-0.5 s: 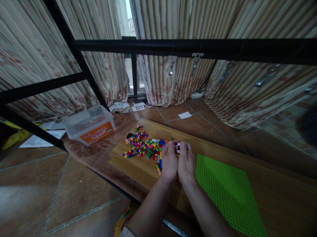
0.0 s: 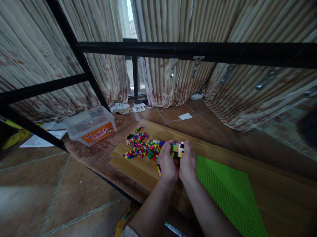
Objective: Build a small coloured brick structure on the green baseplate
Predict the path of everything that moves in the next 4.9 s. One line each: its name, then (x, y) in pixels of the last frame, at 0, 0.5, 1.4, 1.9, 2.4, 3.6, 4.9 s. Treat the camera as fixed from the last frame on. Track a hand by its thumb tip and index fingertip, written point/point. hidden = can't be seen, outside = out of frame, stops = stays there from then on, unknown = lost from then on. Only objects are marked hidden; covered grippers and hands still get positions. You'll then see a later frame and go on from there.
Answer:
multicoloured brick structure: (177, 149) (175, 148) (178, 151) (177, 151) (178, 151) (183, 154) (166, 153)
left hand: (170, 143)/(174, 141) (164, 141)/(172, 140) (171, 144)/(176, 141) (165, 143)/(173, 143) (166, 141)/(173, 140) (163, 141)/(164, 140) (160, 141)/(162, 133)

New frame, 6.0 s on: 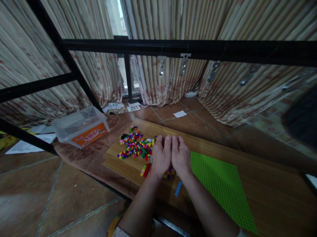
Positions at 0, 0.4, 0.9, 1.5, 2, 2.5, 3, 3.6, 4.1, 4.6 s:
multicoloured brick structure: (170, 149) (172, 147) (169, 147) (170, 145) (171, 143) hidden hidden hidden hidden hidden
left hand: (169, 137)/(170, 144) (169, 138)/(171, 145) (164, 139)/(168, 143) (166, 139)/(168, 144) (172, 139)/(171, 147) (161, 141)/(161, 145) (157, 136)/(159, 144) (161, 136)/(162, 142) (165, 142)/(163, 147) (165, 141)/(165, 145)
right hand: (173, 136)/(169, 143) (177, 139)/(172, 146) (178, 137)/(174, 144) (176, 135)/(172, 143) (176, 135)/(172, 144) (165, 136)/(168, 143) (165, 137)/(167, 147) (162, 147)/(158, 140) (161, 150)/(158, 144) (163, 148)/(161, 141)

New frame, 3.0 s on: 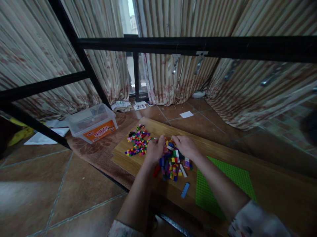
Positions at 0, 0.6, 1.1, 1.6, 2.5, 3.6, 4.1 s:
small red and green brick stack: (168, 142) (171, 143) (170, 145) (172, 144) (175, 144) hidden hidden
white, green and red brick stack: (176, 155) (176, 155) (176, 155) (176, 155) (176, 155) (176, 157) (180, 148)
left hand: (164, 136)/(166, 143) (169, 136)/(170, 141) (174, 142)/(171, 147) (174, 141)/(173, 144) (175, 141)/(174, 143) (162, 148)/(168, 147) (179, 142)/(179, 146)
right hand: (172, 136)/(175, 147) (170, 147)/(166, 139) (169, 149)/(166, 144) (171, 148)/(169, 140) (174, 147)/(171, 145) (179, 165)/(172, 148) (178, 153)/(175, 139)

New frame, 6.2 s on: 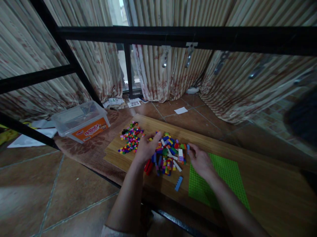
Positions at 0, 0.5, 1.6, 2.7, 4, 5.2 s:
white and pink brick stack: (181, 155) (181, 154) (179, 146) (177, 143) (174, 148) hidden
left hand: (161, 133)/(161, 139) (164, 137)/(166, 139) (183, 151)/(185, 146) (179, 143)/(178, 140) (171, 148)/(175, 147) (154, 151)/(156, 146)
right hand: (190, 150)/(187, 144) (177, 156)/(176, 149) (180, 146)/(179, 140) (184, 142)/(182, 142) (176, 146)/(175, 149) unknown

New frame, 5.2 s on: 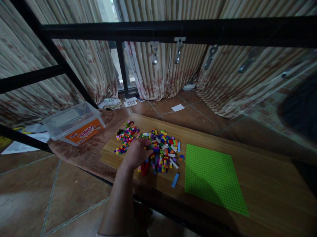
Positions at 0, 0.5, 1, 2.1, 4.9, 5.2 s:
left hand: (150, 150)/(152, 145) (152, 144)/(151, 142) (157, 138)/(154, 137) (166, 141)/(168, 142) (160, 137)/(163, 139) (158, 144)/(160, 147)

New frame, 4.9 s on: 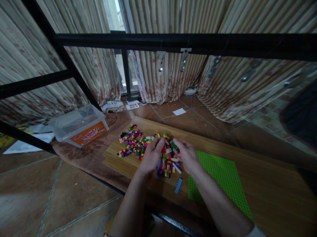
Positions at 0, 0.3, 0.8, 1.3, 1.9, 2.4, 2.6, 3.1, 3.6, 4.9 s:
yellow-topped brick stack: hidden hidden (169, 165) (168, 166) (170, 147) (166, 141) (167, 143) (168, 144) (169, 148) (167, 147)
left hand: (163, 140)/(166, 143) (161, 147)/(162, 151) (159, 149)/(162, 148) (157, 146)/(159, 146) (169, 145)/(172, 148) (166, 143)/(170, 144) (165, 141)/(171, 145) (164, 143)/(169, 147) (160, 139)/(168, 145) (171, 145)/(170, 151)
right hand: (172, 139)/(173, 147) (167, 147)/(167, 149) (174, 156)/(168, 153) (174, 168)/(167, 171) (170, 152)/(169, 153) (170, 141)/(168, 140) (168, 141)/(164, 142) (171, 143)/(167, 143) (176, 142)/(170, 142) (170, 143)/(166, 145)

